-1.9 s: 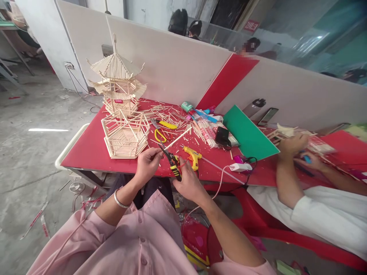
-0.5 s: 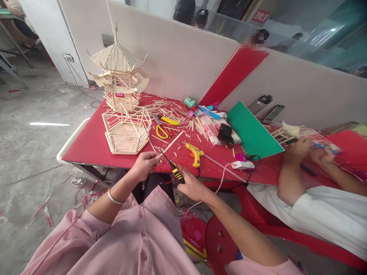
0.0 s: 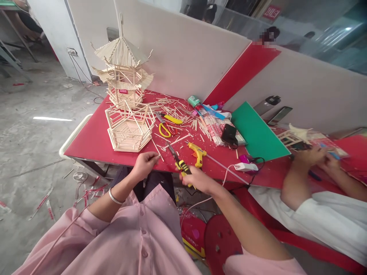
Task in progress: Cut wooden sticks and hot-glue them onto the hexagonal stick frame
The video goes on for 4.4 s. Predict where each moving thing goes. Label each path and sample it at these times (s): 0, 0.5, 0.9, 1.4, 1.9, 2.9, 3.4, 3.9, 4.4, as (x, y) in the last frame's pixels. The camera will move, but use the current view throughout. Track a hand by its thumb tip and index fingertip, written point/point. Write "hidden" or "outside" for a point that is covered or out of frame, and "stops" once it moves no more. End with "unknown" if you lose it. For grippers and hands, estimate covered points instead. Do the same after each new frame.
black and yellow snips: (181, 164) (182, 153) (174, 155) (170, 176) (159, 187) (171, 152) (173, 153) (175, 152) (177, 152)
left hand: (162, 156)/(161, 162) (159, 154)/(163, 155) (165, 160)/(166, 152) (166, 172)/(162, 178) (156, 178)/(153, 184) (173, 142)/(167, 145) (176, 140)/(172, 145) (175, 144)/(172, 146) (179, 146)/(176, 143)
right hand: (184, 181)/(179, 176) (181, 164)/(181, 157) (169, 166)/(165, 160) (166, 188)/(162, 184) (164, 184)/(154, 175) (173, 163)/(173, 159) (179, 157)/(175, 159) (179, 148)/(177, 152) (181, 143)/(182, 142)

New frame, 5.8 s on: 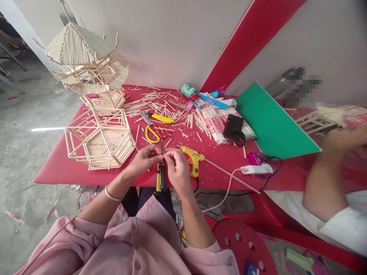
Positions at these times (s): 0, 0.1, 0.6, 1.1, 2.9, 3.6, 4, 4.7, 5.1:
left hand: (167, 156)/(160, 156) (167, 155)/(159, 155) (168, 159)/(162, 158) (164, 159)/(160, 160) (166, 166)/(166, 162) (158, 163)/(163, 162) (156, 161)/(152, 164) (159, 159)/(162, 161) (159, 158)/(161, 161)
right hand: (168, 154)/(166, 158) (169, 154)/(167, 158) (169, 155)/(165, 158) (169, 159)/(163, 157) (145, 143)/(145, 146) (165, 157)/(161, 156) (168, 159)/(166, 162) (166, 160)/(162, 161) (166, 159)/(161, 152)

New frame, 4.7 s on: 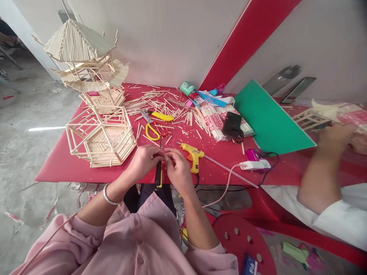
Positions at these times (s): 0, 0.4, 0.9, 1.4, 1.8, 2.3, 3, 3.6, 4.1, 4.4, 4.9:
black and yellow snips: (159, 167) (160, 167) (162, 166) (162, 167) (161, 165) (161, 164) (159, 167) (170, 160) (164, 165) (163, 166) (161, 167)
left hand: (160, 156)/(163, 158) (160, 155)/(163, 157) (165, 154)/(160, 156) (158, 156)/(160, 158) (158, 156)/(161, 156) (156, 158)/(155, 160) (161, 166)/(158, 158) (154, 168)/(153, 166) (165, 167)/(161, 173) (167, 168)/(162, 172) (159, 168)/(162, 165)
right hand: (167, 156)/(163, 158) (167, 155)/(162, 149) (165, 158)/(162, 158) (166, 158)/(162, 157) (165, 154)/(158, 152) (168, 158)/(163, 157) (158, 181)/(161, 176) (180, 176)/(172, 177) (173, 177)/(168, 165) (163, 179)/(162, 176) (167, 172)/(162, 175)

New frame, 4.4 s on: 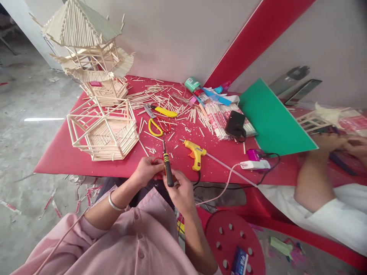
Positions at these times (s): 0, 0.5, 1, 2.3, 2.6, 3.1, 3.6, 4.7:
black and yellow snips: (166, 162) (164, 163) (167, 165) (167, 168) (167, 168) (168, 169) (168, 171) (170, 166)
left hand: (170, 164)/(165, 168) (162, 164)/(165, 161) (162, 159)/(156, 165) (173, 157)/(172, 159) (174, 156)/(170, 158) (172, 157)/(168, 158) (169, 159)/(170, 163) (172, 159)/(170, 160)
right hand: (166, 175)/(164, 172) (170, 169)/(164, 171) (174, 162)/(172, 164) (173, 156)/(171, 154) (175, 155)/(172, 154) (175, 159)/(173, 161) (173, 157)/(169, 154) (176, 160)/(173, 160)

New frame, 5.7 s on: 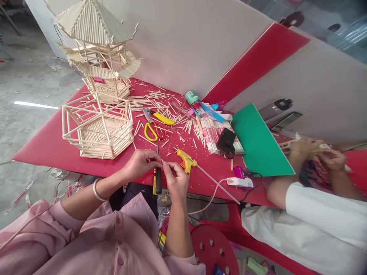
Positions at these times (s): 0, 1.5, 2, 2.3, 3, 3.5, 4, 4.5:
left hand: (161, 163)/(159, 165) (163, 164)/(159, 163) (161, 163)/(159, 162) (158, 163)/(160, 162) (158, 161)/(156, 161) (159, 161)/(153, 159) (154, 161)/(152, 163) (152, 163)/(151, 166)
right hand: (165, 163)/(162, 167) (166, 170)/(160, 164) (163, 166)/(159, 162) (163, 164)/(160, 166) (162, 160)/(155, 160) (161, 160)/(155, 161) (163, 164)/(157, 162) (163, 170)/(157, 165)

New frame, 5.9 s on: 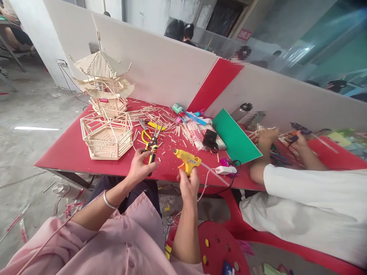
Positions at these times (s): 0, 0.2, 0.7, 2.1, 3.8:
black and yellow snips: (153, 146) (153, 148) (151, 147) (149, 147) (149, 161)
yellow hot glue gun: (188, 160) (183, 161) (181, 160) (179, 159) (175, 157)
left hand: (157, 163)/(154, 155) (156, 164)/(154, 155) (153, 165)/(151, 155) (153, 166)/(152, 157) (150, 161)/(148, 173)
right hand: (182, 168)/(183, 165) (174, 168)/(182, 168) (178, 165)/(185, 165) (178, 166)/(183, 164) (174, 162)/(180, 158)

